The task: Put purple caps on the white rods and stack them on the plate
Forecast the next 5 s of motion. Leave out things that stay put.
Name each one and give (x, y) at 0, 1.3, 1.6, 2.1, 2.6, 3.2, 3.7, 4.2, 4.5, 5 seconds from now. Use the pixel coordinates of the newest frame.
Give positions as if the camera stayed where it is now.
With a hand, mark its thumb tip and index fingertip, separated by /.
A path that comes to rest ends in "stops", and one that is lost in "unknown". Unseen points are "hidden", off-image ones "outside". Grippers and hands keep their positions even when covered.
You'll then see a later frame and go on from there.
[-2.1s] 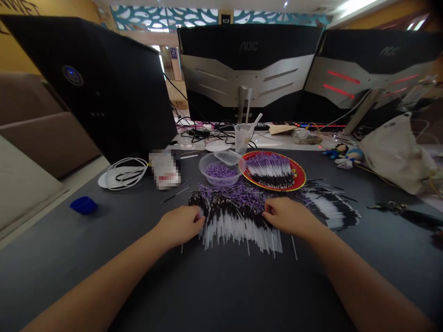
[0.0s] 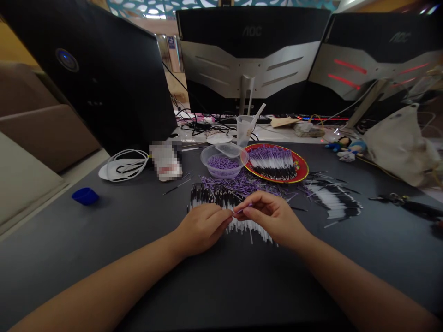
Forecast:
white rod with black tip: (230, 214) (231, 214) (231, 215) (233, 220) (235, 219) (234, 214) (231, 210) (232, 204) stops
small purple cap: (235, 212) (235, 211) (235, 212) (239, 219) (240, 219) (244, 218) hidden hidden hidden hidden
small purple cap: hidden hidden hidden hidden hidden (264, 186) (258, 183) (256, 186) (252, 190) (250, 195)
left hand: (229, 220)/(232, 216) (229, 220)/(234, 217) (230, 220)/(234, 217) (225, 223)/(227, 220) (227, 222)/(227, 223) (223, 214)/(230, 210) (225, 218)/(234, 211) (226, 216)/(237, 202) (226, 215)/(236, 200) (225, 214)/(232, 205)
right hand: (244, 210)/(243, 208) (241, 208)/(241, 207) (241, 207)/(242, 206) (243, 221)/(240, 222) (243, 221)/(242, 225) (266, 188)/(264, 189) (259, 188)/(256, 183) (264, 183)/(262, 182) (258, 188)/(255, 187) (257, 199)/(250, 196)

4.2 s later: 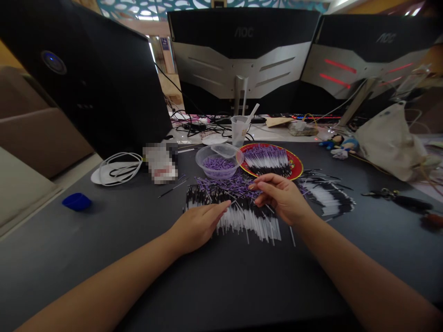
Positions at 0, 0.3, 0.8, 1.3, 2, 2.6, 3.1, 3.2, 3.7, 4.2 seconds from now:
white rod with black tip: (227, 205) (227, 204) (227, 207) (225, 201) (280, 166) hidden hidden hidden hidden hidden
white rod with black tip: hidden hidden hidden hidden hidden hidden (205, 202) (205, 200) (213, 198) (228, 213)
small purple cap: (251, 186) (247, 190) (245, 195) (242, 207) hidden hidden hidden hidden hidden hidden
small purple cap: hidden hidden hidden hidden hidden hidden hidden (264, 188) (265, 188) (256, 181)
left hand: (221, 217)/(232, 203) (222, 216)/(231, 201) (221, 216)/(227, 206) (207, 197)/(211, 192) (211, 202)/(215, 196) (210, 207)/(202, 212) (208, 202)/(204, 208) (208, 201)/(205, 206) (212, 203)/(218, 196) (222, 224)/(231, 217)
right hand: (258, 183)/(257, 182) (252, 188)/(250, 187) (252, 199)/(245, 196) (249, 210)/(243, 210) (282, 169)/(280, 169) (269, 183)/(267, 186) (267, 189)/(265, 190) (267, 189)/(265, 191) (268, 189)/(267, 193) (262, 186)/(254, 186)

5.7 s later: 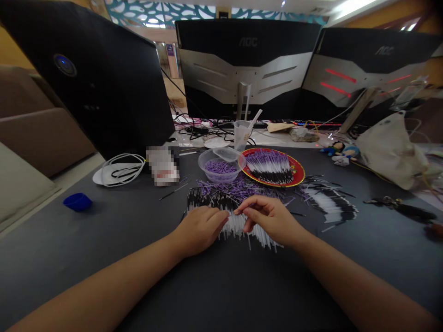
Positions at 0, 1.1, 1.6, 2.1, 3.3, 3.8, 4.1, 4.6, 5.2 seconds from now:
white rod with black tip: (227, 214) (227, 209) (230, 218) (231, 224) (223, 200) (224, 202) (223, 200) (227, 206) (231, 212)
small purple cap: hidden hidden (262, 190) (260, 189) (236, 200) (232, 215) hidden hidden hidden
small purple cap: hidden hidden hidden hidden hidden hidden hidden (261, 184) (246, 195)
left hand: (225, 221)/(227, 217) (219, 216)/(225, 211) (221, 223)/(228, 217) (223, 227)/(232, 219) (225, 215)/(225, 216) (228, 218)/(228, 218) (226, 216)/(229, 213) (223, 216)/(229, 202) (227, 223)/(234, 210)
right hand: (242, 209)/(239, 211) (256, 196)/(255, 199) (264, 193)/(261, 194) (262, 191)/(259, 191) (245, 207)/(235, 203) (236, 221)/(232, 216) (250, 206)/(247, 209) (264, 187)/(259, 180) (258, 190)/(259, 189)

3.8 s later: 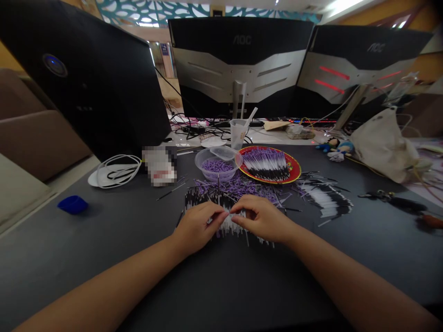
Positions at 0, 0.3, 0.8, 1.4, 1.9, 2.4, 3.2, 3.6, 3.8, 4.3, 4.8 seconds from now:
white rod with black tip: (221, 200) (220, 198) (224, 204) (228, 210) (228, 210) (230, 201) (281, 166) hidden hidden hidden hidden
small purple cap: hidden hidden (257, 181) (243, 193) (241, 194) (249, 203) hidden hidden hidden hidden hidden
left hand: (226, 216)/(225, 216) (223, 214)/(226, 211) (220, 214)/(226, 200) (225, 221)/(232, 208) (223, 220)/(230, 209) (212, 198)/(212, 195) (210, 200)/(212, 198) (205, 200)/(199, 202) (204, 205)/(192, 211) (206, 208)/(200, 216) (210, 203)/(203, 211)
right hand: (233, 218)/(229, 214) (247, 204)/(244, 206) (260, 185)/(255, 177) (254, 187)/(255, 187) (249, 203)/(241, 194) (257, 206)/(250, 207) (282, 173)/(280, 173) (281, 175)/(278, 173) (267, 185)/(264, 186) (260, 194)/(255, 191) (255, 194)/(250, 186)

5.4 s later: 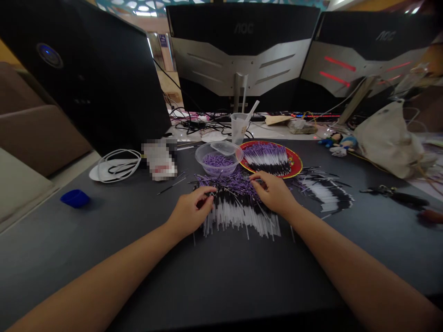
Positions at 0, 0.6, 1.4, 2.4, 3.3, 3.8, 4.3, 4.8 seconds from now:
white rod with black tip: (213, 196) (222, 202) (226, 210) (228, 215) (228, 215) (229, 213) (229, 218) (229, 212)
small purple cap: (251, 178) (249, 188) (230, 207) (232, 215) (231, 214) (234, 213) (233, 218) hidden
left hand: (213, 198)/(216, 191) (218, 209)/(227, 203) (223, 215)/(227, 211) (222, 221)/(226, 215) (221, 219)/(225, 217) (220, 217)/(225, 212) (219, 220)/(225, 218) (218, 211)/(226, 208)
right hand: (253, 183)/(249, 181) (250, 191)/(249, 189) (235, 208)/(232, 208) (237, 219)/(234, 224) (235, 218)/(232, 223) (239, 215)/(236, 220) (238, 218)/(235, 226) (259, 189)/(253, 186)

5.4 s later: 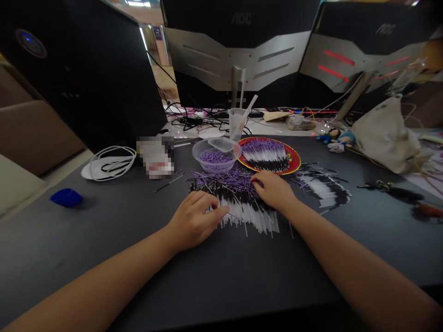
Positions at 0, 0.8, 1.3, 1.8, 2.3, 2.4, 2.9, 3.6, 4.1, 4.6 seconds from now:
white rod with black tip: (229, 213) (228, 200) (228, 199) (227, 200) (228, 203) (229, 205) (225, 197) (263, 164) (276, 159) hidden
small purple cap: (253, 181) (244, 183) (244, 183) (243, 184) (237, 199) (233, 207) (238, 204) hidden hidden hidden
left hand: (220, 213)/(229, 209) (212, 211)/(229, 201) (213, 211)/(228, 200) (213, 212)/(229, 200) (217, 214)/(228, 203) (220, 215)/(228, 205) (211, 190)/(211, 186) (209, 188)/(206, 184) (209, 194)/(209, 194) (207, 202)/(199, 207)
right hand: (255, 182)/(250, 182) (253, 179)/(256, 178) (256, 176)/(259, 177) (254, 179)/(257, 180) (241, 202)/(236, 202) (236, 209)/(231, 207) (243, 208)/(238, 208) (265, 169)/(263, 170) (279, 163)/(279, 163) (264, 182)/(262, 183)

